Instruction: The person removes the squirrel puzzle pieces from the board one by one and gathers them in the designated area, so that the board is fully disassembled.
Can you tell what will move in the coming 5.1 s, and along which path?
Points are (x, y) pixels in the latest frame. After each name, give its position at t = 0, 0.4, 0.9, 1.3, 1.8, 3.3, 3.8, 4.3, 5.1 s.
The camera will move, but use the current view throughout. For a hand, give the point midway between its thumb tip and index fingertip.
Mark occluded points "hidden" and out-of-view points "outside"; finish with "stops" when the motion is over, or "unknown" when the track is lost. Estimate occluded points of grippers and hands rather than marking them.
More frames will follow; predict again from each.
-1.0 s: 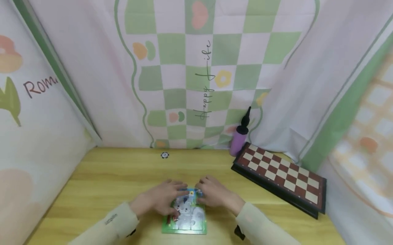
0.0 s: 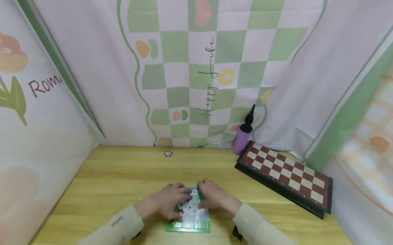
puzzle piece with small green trees: (200, 195) (200, 194) (199, 193) (198, 193) (203, 186) (214, 190) (216, 190) stops
right hand: (206, 199) (205, 198) (205, 198) (204, 198) (209, 186) (217, 188) (200, 194) stops

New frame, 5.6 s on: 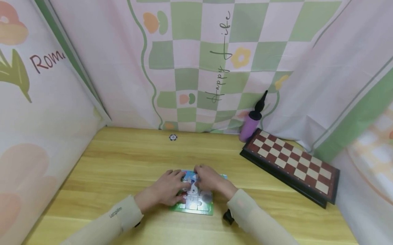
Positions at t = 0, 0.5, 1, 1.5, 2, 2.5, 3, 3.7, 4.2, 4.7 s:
puzzle piece with blue sky: (192, 177) (192, 177) (193, 178) (193, 178) (218, 167) (239, 181) stops
right hand: (202, 179) (200, 177) (201, 181) (202, 181) (227, 168) (246, 179) (244, 178) (243, 177) (223, 170) (194, 177)

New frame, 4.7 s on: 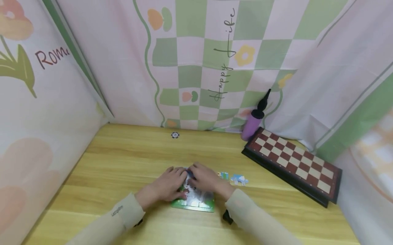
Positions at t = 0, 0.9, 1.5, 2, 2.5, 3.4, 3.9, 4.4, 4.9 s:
puzzle piece with large green treetop: hidden (181, 176) (181, 176) (181, 176) (181, 175) (183, 174) (223, 163) (253, 176) (258, 182)
left hand: (195, 188) (190, 178) stops
right hand: (196, 175) (192, 176) (189, 177) (189, 177) (189, 176) (192, 173) (230, 161) (261, 172) (264, 179)

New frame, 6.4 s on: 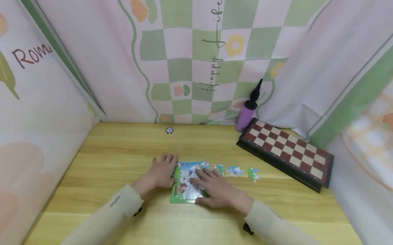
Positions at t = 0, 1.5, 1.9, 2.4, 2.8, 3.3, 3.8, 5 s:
left hand: (187, 169) (199, 191) stops
right hand: (201, 189) (202, 185) (204, 184) (206, 184) (205, 184) (205, 183) (206, 179) (215, 175)

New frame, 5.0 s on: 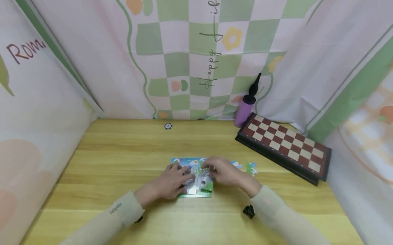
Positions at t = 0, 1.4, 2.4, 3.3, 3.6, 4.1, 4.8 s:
puzzle piece with gray squirrel tail: (204, 176) (198, 175) (197, 176) (197, 175) (197, 174) (207, 167) (216, 183)
right hand: (214, 171) (206, 172) (206, 175) (205, 176) (206, 177) (214, 167) (224, 181)

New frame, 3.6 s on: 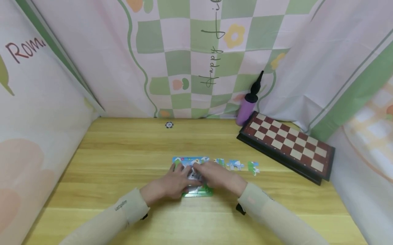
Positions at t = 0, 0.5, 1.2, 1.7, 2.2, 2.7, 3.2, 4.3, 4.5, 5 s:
puzzle piece with gray squirrel tail: (199, 174) (209, 166) (218, 182) hidden hidden hidden hidden hidden hidden hidden
left hand: (205, 186) (204, 187) (205, 187) (204, 186) (204, 185) (197, 172) (194, 173) (194, 178) stops
right hand: (208, 176) (215, 167) (226, 181) (214, 185) (208, 185) (206, 178) (193, 175) stops

